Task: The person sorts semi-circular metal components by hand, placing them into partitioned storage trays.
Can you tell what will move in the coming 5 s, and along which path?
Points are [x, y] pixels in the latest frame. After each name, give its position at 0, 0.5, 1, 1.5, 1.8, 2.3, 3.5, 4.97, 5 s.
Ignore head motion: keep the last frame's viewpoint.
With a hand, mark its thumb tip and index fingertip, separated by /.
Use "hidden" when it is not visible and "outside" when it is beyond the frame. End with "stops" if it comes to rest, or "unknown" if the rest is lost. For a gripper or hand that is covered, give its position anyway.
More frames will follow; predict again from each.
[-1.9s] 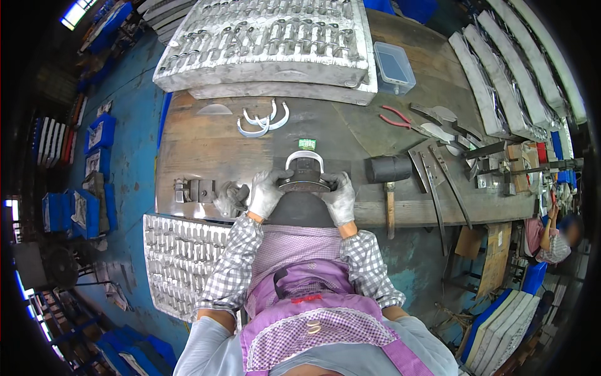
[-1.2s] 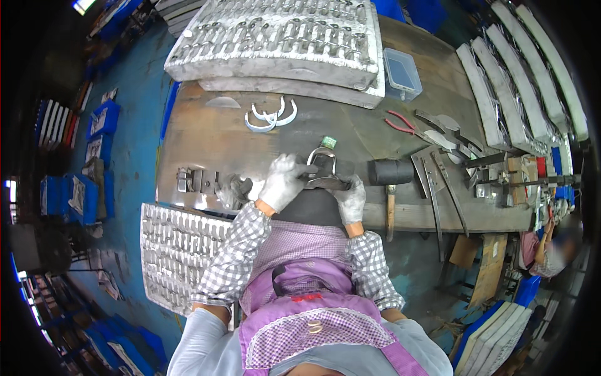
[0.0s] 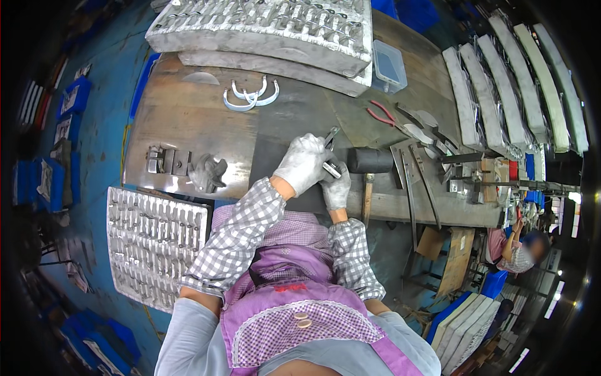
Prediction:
curved steel gauge block: [332, 170] [332, 170] [325, 168] [315, 163] [290, 163] [282, 177] [269, 161] [278, 162] [278, 162]
semi-circular metal component: [331, 136] [331, 136] [324, 135] [312, 135] [291, 133] [283, 161] [214, 102] [217, 93] [217, 93]
left hand: [325, 175]/[324, 163] [326, 176]/[324, 160] [323, 176]/[320, 159] [308, 167]/[305, 148] [276, 169]/[273, 152] [268, 188]/[264, 172] [228, 105]/[221, 101] [153, 234]/[153, 239] [153, 235]/[154, 240]
right hand: [313, 172]/[327, 167] [313, 172]/[326, 168] [314, 173]/[326, 165] [308, 169]/[322, 162] [298, 173]/[313, 162] [298, 175]/[305, 168] [279, 177]/[296, 152] [312, 196]/[312, 187] [309, 199]/[308, 190]

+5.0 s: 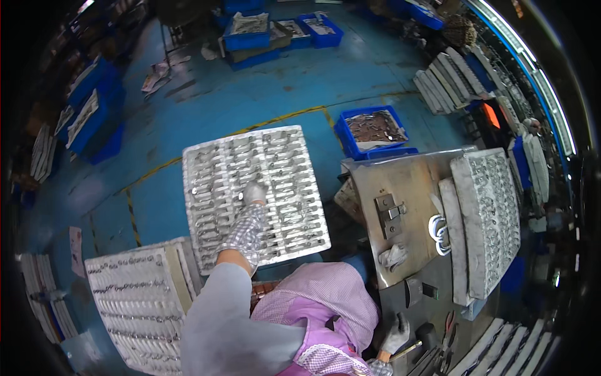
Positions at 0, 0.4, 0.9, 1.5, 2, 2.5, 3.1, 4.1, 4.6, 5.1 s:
semi-circular metal component: hidden [242, 190] [415, 278] [410, 277] [407, 277] [407, 277] [301, 236] hidden hidden hidden
semi-circular metal component: hidden hidden hidden hidden hidden hidden hidden [335, 270] [405, 286] [401, 283]
left hand: [255, 187]/[248, 189] [251, 197]/[251, 195] [389, 276]/[386, 276] [400, 272]/[395, 264] [397, 272]/[399, 260] [398, 276]/[392, 266] [303, 243]/[301, 242] [340, 266]/[340, 263] [394, 281]/[390, 274] [391, 279]/[386, 272]
right hand: [397, 316]/[400, 311] [368, 306]/[370, 298] [410, 293]/[407, 292] [408, 295]/[414, 293] [406, 295]/[410, 294] [404, 293]/[413, 290] [406, 290]/[426, 288] [371, 299]/[378, 289] [407, 302]/[412, 299] [399, 299]/[409, 296]

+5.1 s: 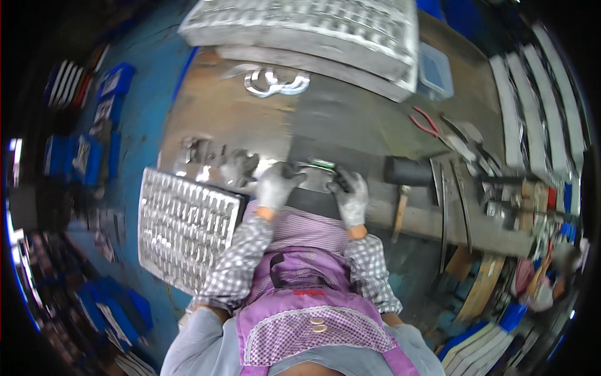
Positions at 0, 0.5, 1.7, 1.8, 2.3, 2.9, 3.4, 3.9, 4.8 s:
semi-circular metal component: [317, 168] [212, 225] hidden hidden hidden hidden hidden hidden hidden
semi-circular metal component: hidden hidden [279, 199] [318, 174] [319, 173] [317, 168] [229, 217] [192, 233] hidden
left hand: [302, 176]/[290, 176] [217, 228]/[216, 224] [274, 205]/[279, 200] [289, 194]/[293, 195] [305, 177]/[296, 175] [305, 175]/[293, 171] [230, 221]/[226, 214] [194, 233]/[185, 232] [292, 179]/[292, 175]
right hand: [333, 186]/[341, 172] [297, 208]/[290, 196] [311, 208]/[308, 198] [333, 191]/[334, 183] [328, 185]/[330, 176] [333, 185]/[342, 171] [290, 210]/[281, 200] [329, 217]/[328, 210] [330, 181]/[333, 178]

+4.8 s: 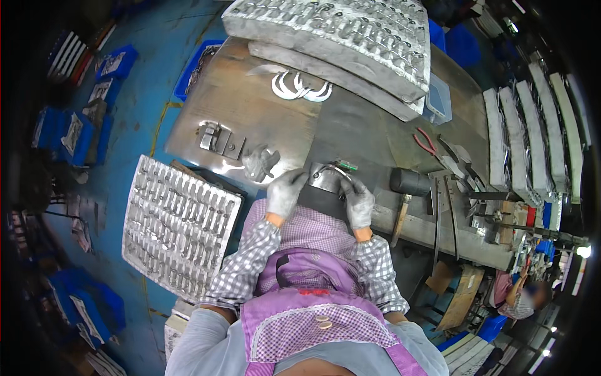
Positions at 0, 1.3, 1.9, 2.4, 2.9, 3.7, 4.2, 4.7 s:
semi-circular metal component: [332, 169] [201, 227] hidden hidden hidden hidden hidden hidden
semi-circular metal component: hidden hidden hidden [276, 201] [326, 175] [328, 173] [328, 170] [294, 197]
left hand: [307, 178]/[305, 176] [218, 227]/[215, 228] [197, 239]/[194, 238] [267, 207]/[269, 205] [316, 180]/[309, 176] [314, 179]/[300, 180] [316, 178]/[301, 178] [286, 196]/[291, 200]
right hand: [342, 183]/[344, 181] [311, 208]/[306, 200] [300, 222]/[293, 215] [292, 216]/[289, 199] [336, 185]/[341, 176] [343, 190]/[347, 185] [336, 189]/[345, 176] [382, 204]/[399, 198]

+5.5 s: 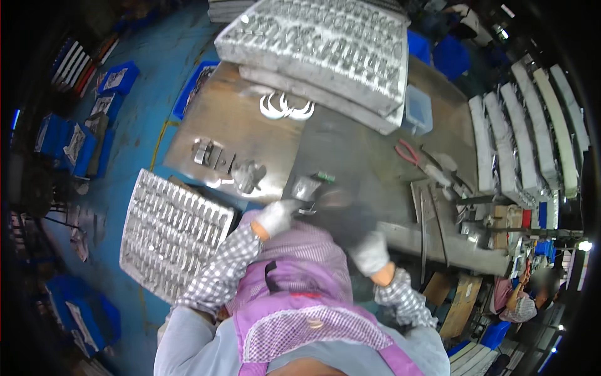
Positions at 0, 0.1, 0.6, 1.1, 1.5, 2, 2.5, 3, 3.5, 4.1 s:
black rubber mallet: [346, 219] [361, 240] [383, 204] stops
semi-circular metal component: [305, 211] [301, 214] [312, 189] [312, 186] [310, 183] [300, 215] [173, 268] hidden hidden hidden
semi-circular metal component: hidden hidden hidden hidden hidden hidden hidden [200, 250] [310, 175] [310, 176]
left hand: [291, 216]/[303, 206] [294, 212]/[303, 203] [292, 191]/[290, 196] [299, 191]/[287, 193] [301, 190]/[288, 189] [285, 202]/[291, 208] [180, 263]/[174, 263] [205, 249]/[206, 246] [285, 186]/[286, 191] [294, 180]/[285, 181]
right hand: [353, 238]/[353, 227] [369, 232]/[368, 225] [315, 210]/[319, 199] [328, 201]/[330, 195] [323, 199]/[329, 189] [313, 214]/[315, 205] [320, 190]/[343, 170] [317, 200]/[321, 188] [317, 189]/[321, 185] [325, 192]/[327, 186]

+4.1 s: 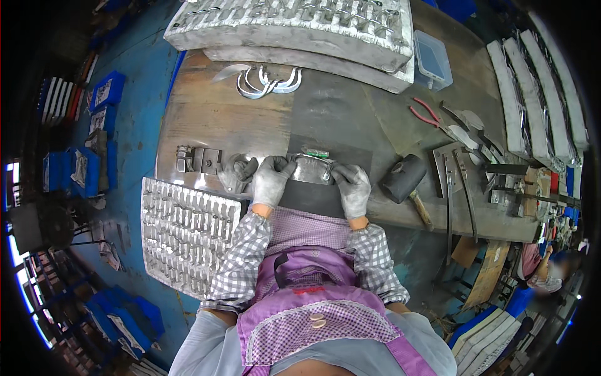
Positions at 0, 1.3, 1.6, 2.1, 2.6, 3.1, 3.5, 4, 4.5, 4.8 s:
semi-circular metal component: [313, 158] [277, 223] [203, 260] hidden hidden hidden hidden hidden hidden hidden
semi-circular metal component: hidden hidden hidden [217, 253] [299, 182] [314, 159] [310, 157] [244, 226] [214, 263] hidden
left hand: [294, 165]/[285, 168] [264, 204]/[279, 208] [205, 257]/[202, 257] [222, 251]/[220, 249] [279, 187]/[288, 181] [298, 167]/[286, 168] [296, 165]/[282, 166] [248, 227]/[251, 224] [216, 258]/[212, 260] [225, 248]/[224, 251]
right hand: [334, 175]/[335, 168] [300, 209]/[291, 207] [298, 206]/[291, 199] [302, 216]/[300, 209] [308, 193]/[312, 184] [333, 173]/[333, 165] [325, 175]/[331, 160] [299, 212]/[288, 205] [305, 220]/[299, 215] [290, 228]/[285, 222]

